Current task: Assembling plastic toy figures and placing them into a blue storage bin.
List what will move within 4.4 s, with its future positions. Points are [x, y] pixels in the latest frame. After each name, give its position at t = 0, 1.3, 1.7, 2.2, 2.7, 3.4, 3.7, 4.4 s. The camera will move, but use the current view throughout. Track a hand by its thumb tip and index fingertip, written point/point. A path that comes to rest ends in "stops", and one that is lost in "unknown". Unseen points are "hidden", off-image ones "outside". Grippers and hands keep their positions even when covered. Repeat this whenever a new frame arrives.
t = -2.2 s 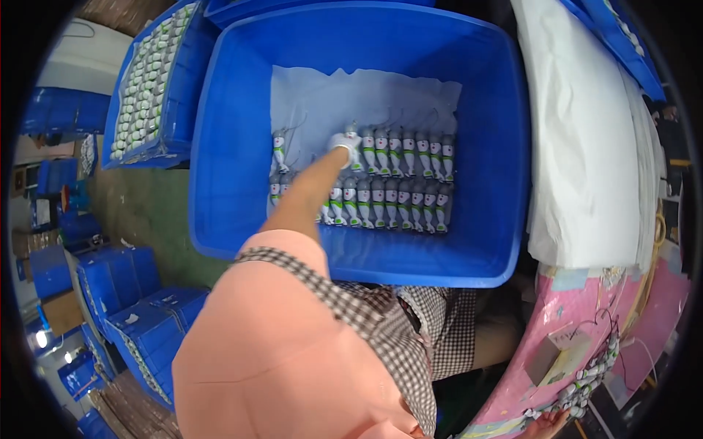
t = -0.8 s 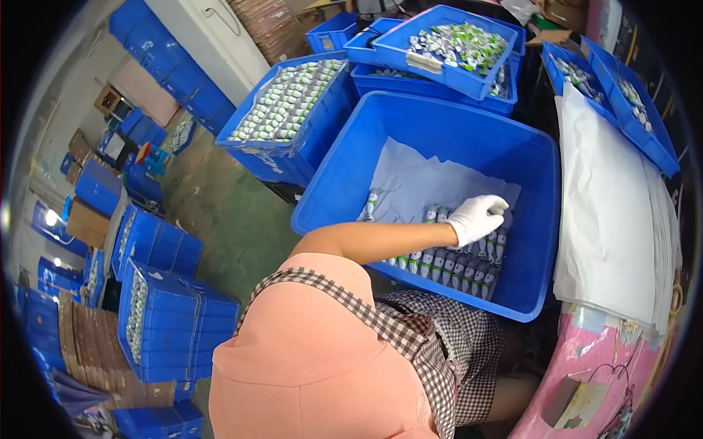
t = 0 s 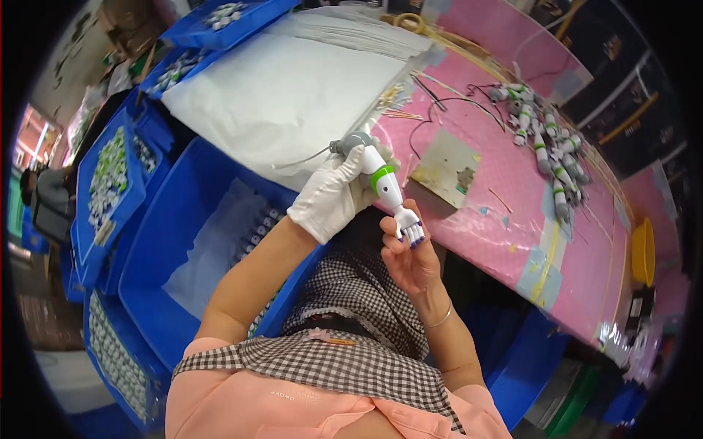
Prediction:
white and green toy arm: [381, 181] [428, 215] [432, 204] [432, 203] [432, 211] [428, 198] [425, 204] [423, 213]
wooden cotton swab: [500, 200] [500, 200] [500, 200] [500, 200] [500, 200] [500, 200] [500, 200] [444, 190]
left hand: [358, 148]/[374, 142] [438, 227]/[434, 223] [448, 194]/[446, 204] [448, 192]/[451, 198] [447, 199]/[449, 209] [442, 187]/[444, 196] [438, 187]/[442, 199] [437, 210]/[434, 208]
right hand: [429, 229]/[403, 198] [473, 192]/[470, 189] [471, 190]/[470, 188] [471, 189]/[472, 195] [480, 193]/[480, 197] [472, 187]/[475, 195] [516, 170]/[508, 175] [447, 203]/[450, 192]

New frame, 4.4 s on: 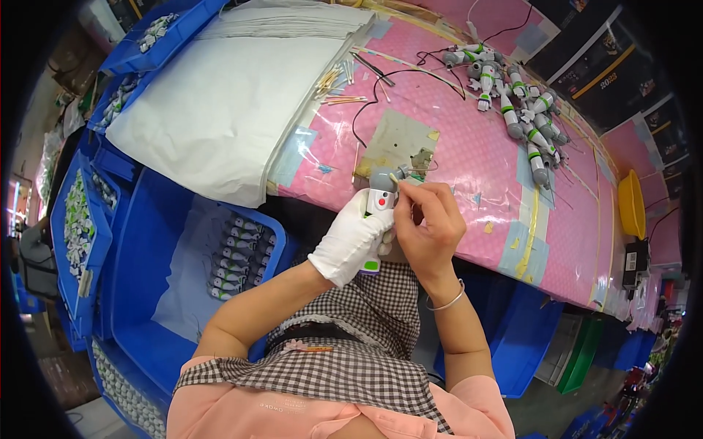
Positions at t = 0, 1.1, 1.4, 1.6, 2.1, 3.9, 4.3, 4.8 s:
white and green toy arm: [379, 211] [377, 214] [379, 214] [377, 213] [344, 206] hidden hidden hidden
white and green toy arm: [510, 115] [510, 115] [510, 115] [510, 115] [510, 115] [510, 115] [505, 112] [397, 125]
wooden cotton swab: [398, 183] [393, 192] [396, 193] [392, 194] [463, 176] [463, 184] stops
left hand: [394, 206]/[392, 202] [394, 210]/[394, 203] [393, 214]/[395, 203] [392, 211]/[392, 202] [323, 177]/[369, 177] [182, 268]/[175, 268] [175, 169]/[162, 158] [409, 170]/[416, 128]
right hand: [404, 196]/[406, 185] [399, 207]/[401, 198] [402, 206]/[403, 197] [398, 208]/[400, 199] [467, 177]/[467, 173] [525, 144]/[532, 132] [519, 117]/[516, 112] [485, 148]/[438, 144]

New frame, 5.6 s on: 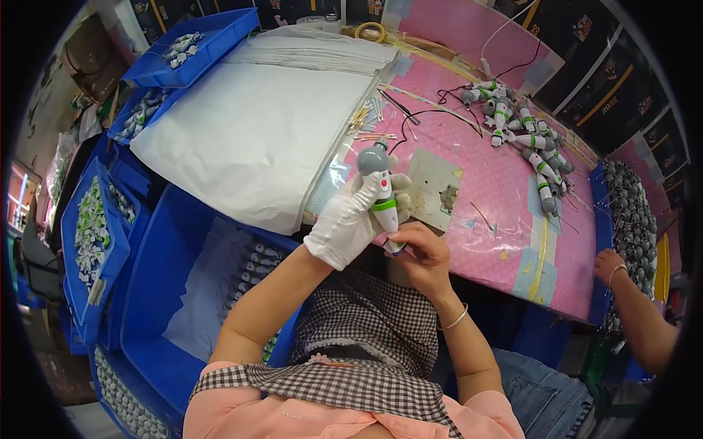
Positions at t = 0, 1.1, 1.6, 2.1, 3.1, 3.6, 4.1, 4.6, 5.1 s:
white and green toy arm: [381, 198] [375, 218] [372, 227] [384, 192] [403, 202] [405, 203] [386, 210] [404, 267] [412, 229]
wooden cotton swab: [482, 216] [482, 216] [482, 216] [484, 214] [438, 216] [438, 216] [488, 205] stops
left hand: [373, 174]/[394, 163] [338, 174]/[377, 184] [368, 169]/[381, 178] [379, 184]/[375, 173] [406, 197]/[397, 189] [408, 199]/[397, 187] [370, 162]/[411, 174] [418, 253]/[417, 250] [426, 223]/[422, 222]
right hand: [394, 253]/[393, 234] [388, 279]/[386, 257] [386, 284]/[384, 265] [486, 223]/[491, 217] [429, 224]/[433, 218] [433, 223]/[436, 217] [492, 208]/[494, 200] [485, 217]/[471, 210] [459, 206]/[457, 204]

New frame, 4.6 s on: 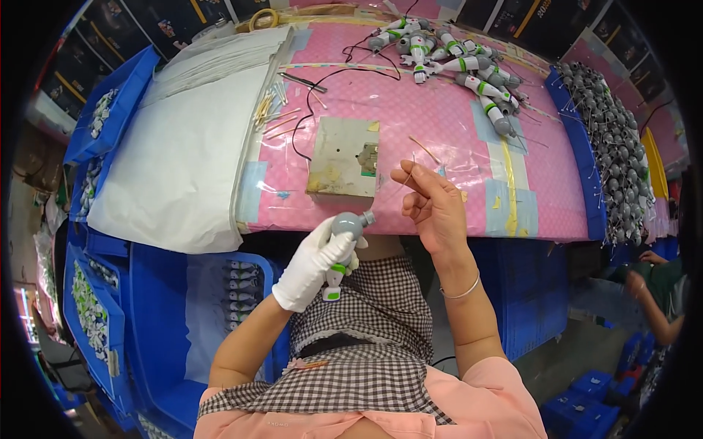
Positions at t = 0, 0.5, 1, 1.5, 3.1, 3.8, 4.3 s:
white and green toy arm: [342, 250] [336, 208] [340, 206] [261, 237] hidden hidden hidden
white and green toy arm: [495, 115] [495, 115] [495, 115] [495, 115] [438, 139] [297, 218] [249, 358]
left hand: [348, 232]/[356, 226] [347, 198]/[350, 196] [349, 188]/[355, 192] [273, 236]/[271, 223] [180, 291]/[168, 286] [295, 271]/[251, 220] [239, 354]/[243, 356]
right hand: [421, 166]/[404, 163] [391, 163]/[389, 162] [388, 164]/[391, 172] [450, 129]/[450, 125] [469, 130]/[442, 135] [304, 257]/[287, 218] [481, 53]/[469, 92]

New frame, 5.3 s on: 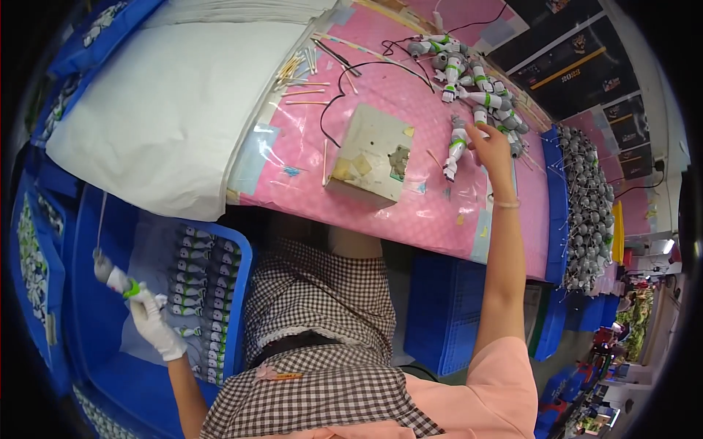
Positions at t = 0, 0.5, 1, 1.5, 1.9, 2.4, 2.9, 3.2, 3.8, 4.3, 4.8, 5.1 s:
white and green toy arm: [126, 285] [277, 202] [272, 210] [187, 331] [195, 320] hidden hidden hidden hidden hidden hidden hidden
white and green toy arm: [456, 148] [451, 130] [441, 129] [446, 138] [449, 144] [453, 152] [461, 147] [403, 170] [344, 196] [346, 253] [351, 210] [360, 204]
left hand: [145, 292]/[149, 287] [296, 224]/[294, 218] [287, 236]/[288, 225] [191, 327]/[197, 332] [204, 310]/[204, 321] [183, 315]/[187, 318] [275, 156]/[282, 145] [403, 140]/[407, 132] [325, 147]/[374, 167] [366, 239]/[368, 238] [378, 201]/[370, 194] [389, 199]/[377, 194]
right hand: [467, 128]/[470, 138] [434, 156]/[441, 155] [429, 158]/[436, 156] [450, 147]/[455, 143] [458, 148]/[462, 141] [472, 151]/[480, 143] [448, 170]/[472, 158] [416, 236]/[421, 206] [396, 218]/[392, 203] [422, 174]/[409, 171] [409, 176]/[409, 168] [407, 178]/[409, 172]

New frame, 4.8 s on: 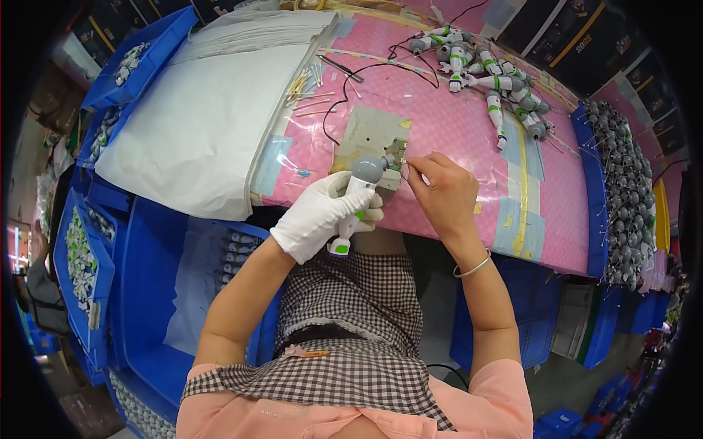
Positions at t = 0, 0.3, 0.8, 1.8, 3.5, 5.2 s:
white and green toy arm: [355, 203] [364, 197] [365, 194] [346, 196] [220, 244] hidden
wooden cotton swab: [448, 161] [448, 161] [448, 161] [474, 148] hidden [443, 169]
left hand: [374, 191]/[374, 187] [386, 189]/[382, 187] [386, 186]/[382, 185] [365, 199]/[353, 165] [207, 240]/[220, 219] [158, 214]/[149, 204]
right hand: [415, 168]/[415, 160] [414, 170]/[415, 164] [413, 168]/[413, 166] [459, 158]/[462, 156] [472, 144]/[474, 137] [504, 133]/[516, 124]

